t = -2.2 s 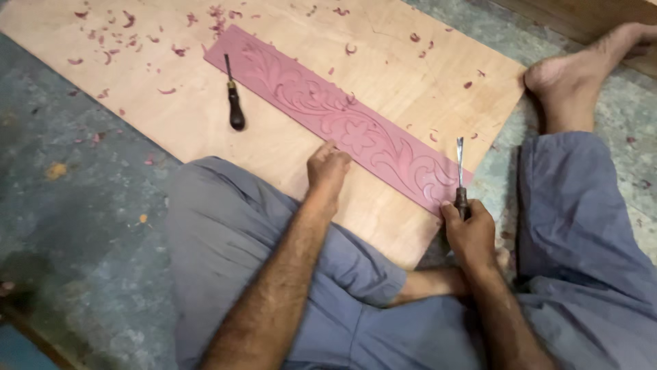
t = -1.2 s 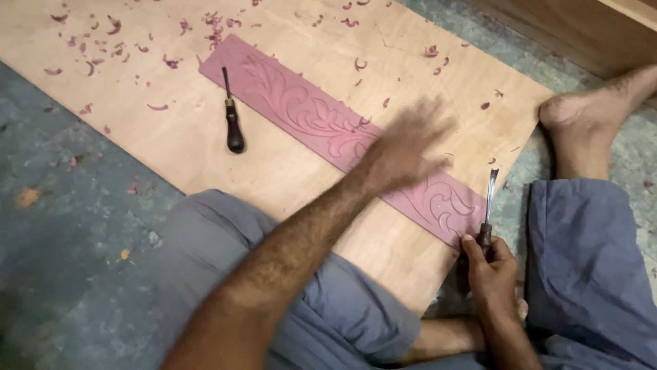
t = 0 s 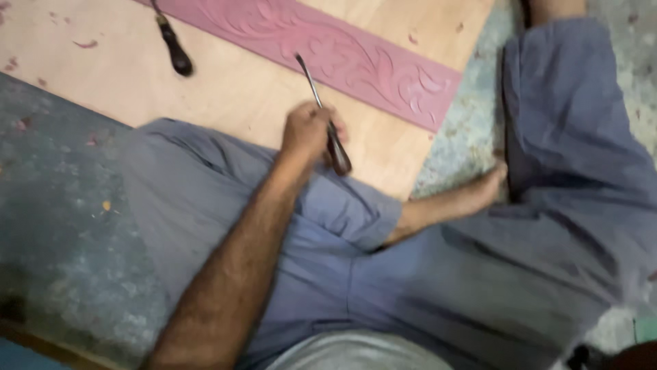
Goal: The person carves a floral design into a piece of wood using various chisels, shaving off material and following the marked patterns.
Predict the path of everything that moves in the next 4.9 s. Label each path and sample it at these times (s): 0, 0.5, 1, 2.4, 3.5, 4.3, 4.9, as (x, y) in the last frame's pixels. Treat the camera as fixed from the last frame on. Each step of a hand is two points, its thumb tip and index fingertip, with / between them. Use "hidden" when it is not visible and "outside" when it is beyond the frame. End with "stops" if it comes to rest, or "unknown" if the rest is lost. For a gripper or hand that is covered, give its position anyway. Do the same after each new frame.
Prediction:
brown-handled carving gouge: (323, 115) (314, 119) (336, 125) (253, 78) (255, 97) (257, 90) (259, 87)
left hand: (329, 111)/(335, 115) (320, 115)/(324, 124) (344, 121)/(344, 133) (293, 82)/(291, 90) (296, 99)/(298, 92) (297, 94)/(301, 99) (300, 97)/(296, 95)
right hand: (512, 119)/(524, 96) (544, 66)/(552, 56) (575, 2)/outside (236, 81)/(230, 77) (249, 103)/(246, 94) (238, 99)/(235, 86) (235, 92)/(189, 64)

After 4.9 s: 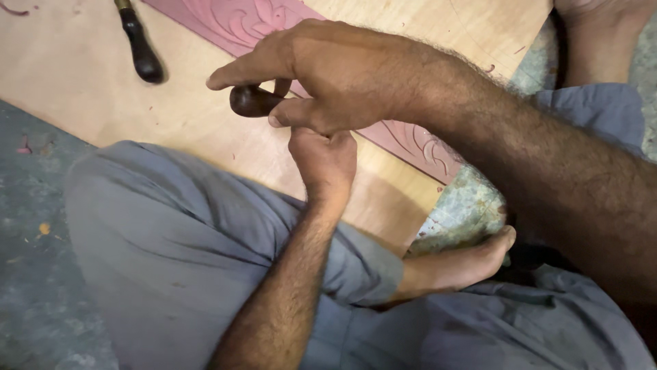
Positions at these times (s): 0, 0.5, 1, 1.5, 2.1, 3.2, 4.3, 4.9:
brown-handled carving gouge: (296, 107) (299, 105) (296, 120) (295, 123) (284, 119) (279, 113) (417, 123) (364, 182)
left hand: (337, 117)/(331, 112) (337, 116)/(330, 107) (341, 119)/(336, 115) (341, 117)/(340, 121) (332, 109)/(328, 105) (325, 107)/(330, 122) (366, 117)/(348, 74) (362, 142)/(346, 158)
right hand: (271, 124)/(213, 79) (277, 115)/(229, 84) (268, 133)/(220, 119) (273, 120)/(260, 128) (228, 145)/(201, 121) (232, 130)/(203, 115) (428, 151)/(442, 135) (370, 201)/(364, 189)

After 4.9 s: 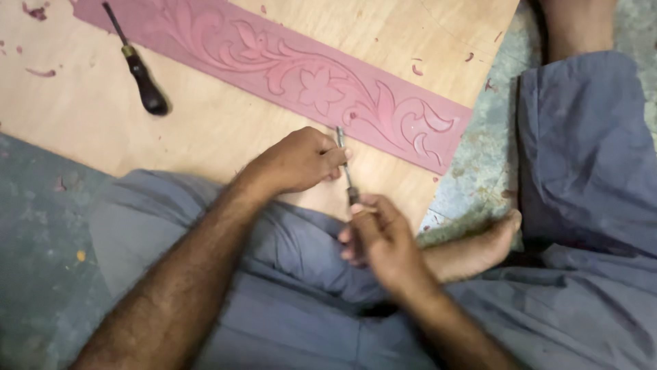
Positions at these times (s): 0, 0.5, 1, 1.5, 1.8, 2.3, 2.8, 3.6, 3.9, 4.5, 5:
brown-handled carving gouge: (352, 193) (330, 181) (320, 176) (312, 143) (310, 146) (352, 154) (297, 98) (264, 146) (265, 149) (271, 155) (274, 151)
left hand: (344, 156)/(334, 173) (339, 143)/(338, 158) (335, 144)/(336, 154) (342, 127)/(333, 130) (347, 125)/(338, 130) (334, 100)/(323, 109) (317, 138)/(310, 120) (304, 132)/(306, 130) (305, 133)/(307, 134) (308, 135)/(310, 139) (306, 134)/(311, 143)
right hand: (359, 210)/(354, 200) (324, 190)/(338, 156) (311, 185)/(330, 151) (288, 136)/(293, 126) (287, 138)/(302, 120) (355, 172)/(371, 132) (285, 98)/(271, 58) (218, 173)/(194, 160) (219, 176)/(194, 164) (218, 180)/(197, 172) (220, 186)/(204, 180)

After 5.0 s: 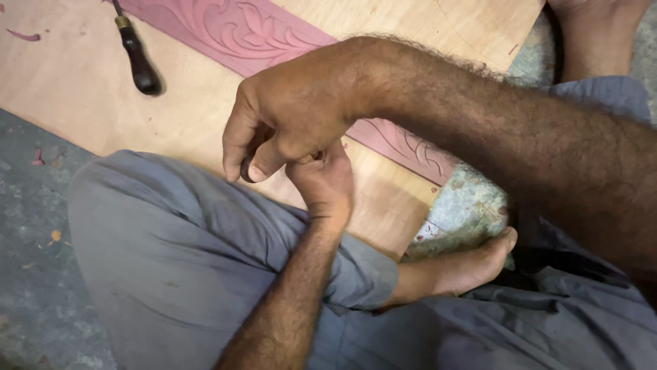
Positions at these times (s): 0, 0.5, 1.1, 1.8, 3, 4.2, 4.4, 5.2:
brown-handled carving gouge: (296, 144) (281, 135) (310, 128) (299, 140) (297, 156) hidden hidden (290, 129)
left hand: (328, 128)/(331, 137) (328, 119)/(331, 120) (364, 124)/(364, 128) (338, 129)/(340, 126) (340, 135)/(342, 133) (354, 123)/(352, 121) (354, 121)/(352, 118) (339, 125)/(342, 134)
right hand: (240, 179)/(220, 170) (228, 160)/(215, 154) (242, 131)/(232, 124) (238, 168)/(219, 151) (253, 189)/(248, 183) (181, 119)/(191, 108) (157, 107)/(193, 101) (220, 166)/(220, 133)

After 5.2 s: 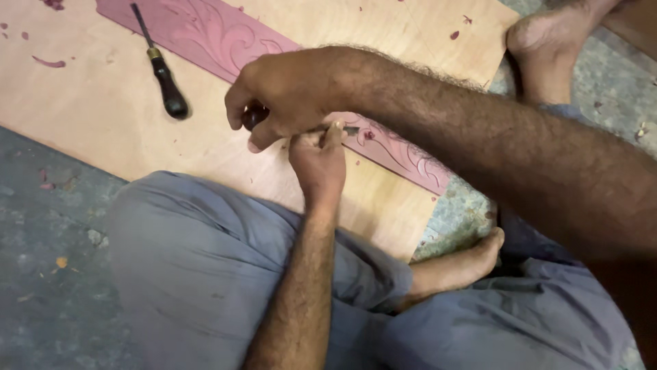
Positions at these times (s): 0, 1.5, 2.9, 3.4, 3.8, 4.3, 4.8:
brown-handled carving gouge: (303, 123) (309, 111) (327, 98) (483, 96) (476, 177) (465, 193) (449, 194)
left hand: (340, 123)/(342, 132) (344, 118)/(341, 124) (357, 114)/(353, 116) (385, 134)/(368, 123) (344, 122)/(337, 124) (354, 151)/(354, 118) (433, 174)/(428, 194)
right hand: (253, 150)/(248, 124) (263, 99)/(252, 92) (236, 88)/(276, 86) (510, 74)/(520, 91) (499, 180)/(485, 189) (473, 213)/(462, 206) (456, 212)/(454, 189)

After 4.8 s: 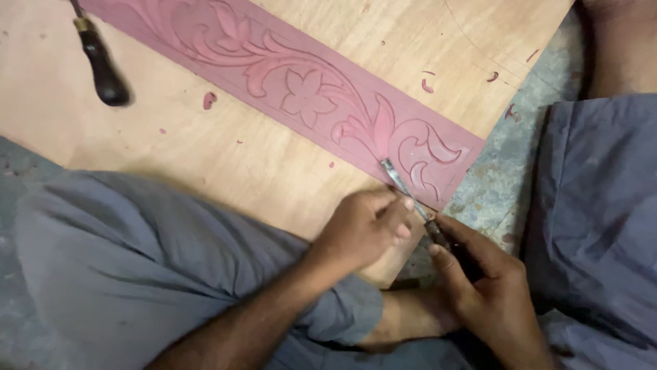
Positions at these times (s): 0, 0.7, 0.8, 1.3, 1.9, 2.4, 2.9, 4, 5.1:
brown-handled carving gouge: (432, 227) (430, 229) (432, 232) (423, 210) (435, 229) (435, 222) (428, 217) (436, 226) (425, 193)
left hand: (412, 201)/(408, 221) (405, 196)/(403, 211) (405, 199)/(406, 210) (399, 177)/(404, 194) (406, 197)/(408, 209) (405, 189)/(407, 205) (405, 184)/(407, 201) (405, 186)/(407, 201) (392, 171)/(399, 184)
right hand: (434, 254)/(442, 221) (439, 252)/(439, 227) (442, 253)/(441, 229) (432, 231)/(431, 208) (449, 252)/(450, 229) (453, 245)/(453, 225) (441, 238)/(440, 217) (450, 250)/(451, 226) (436, 220)/(436, 195)

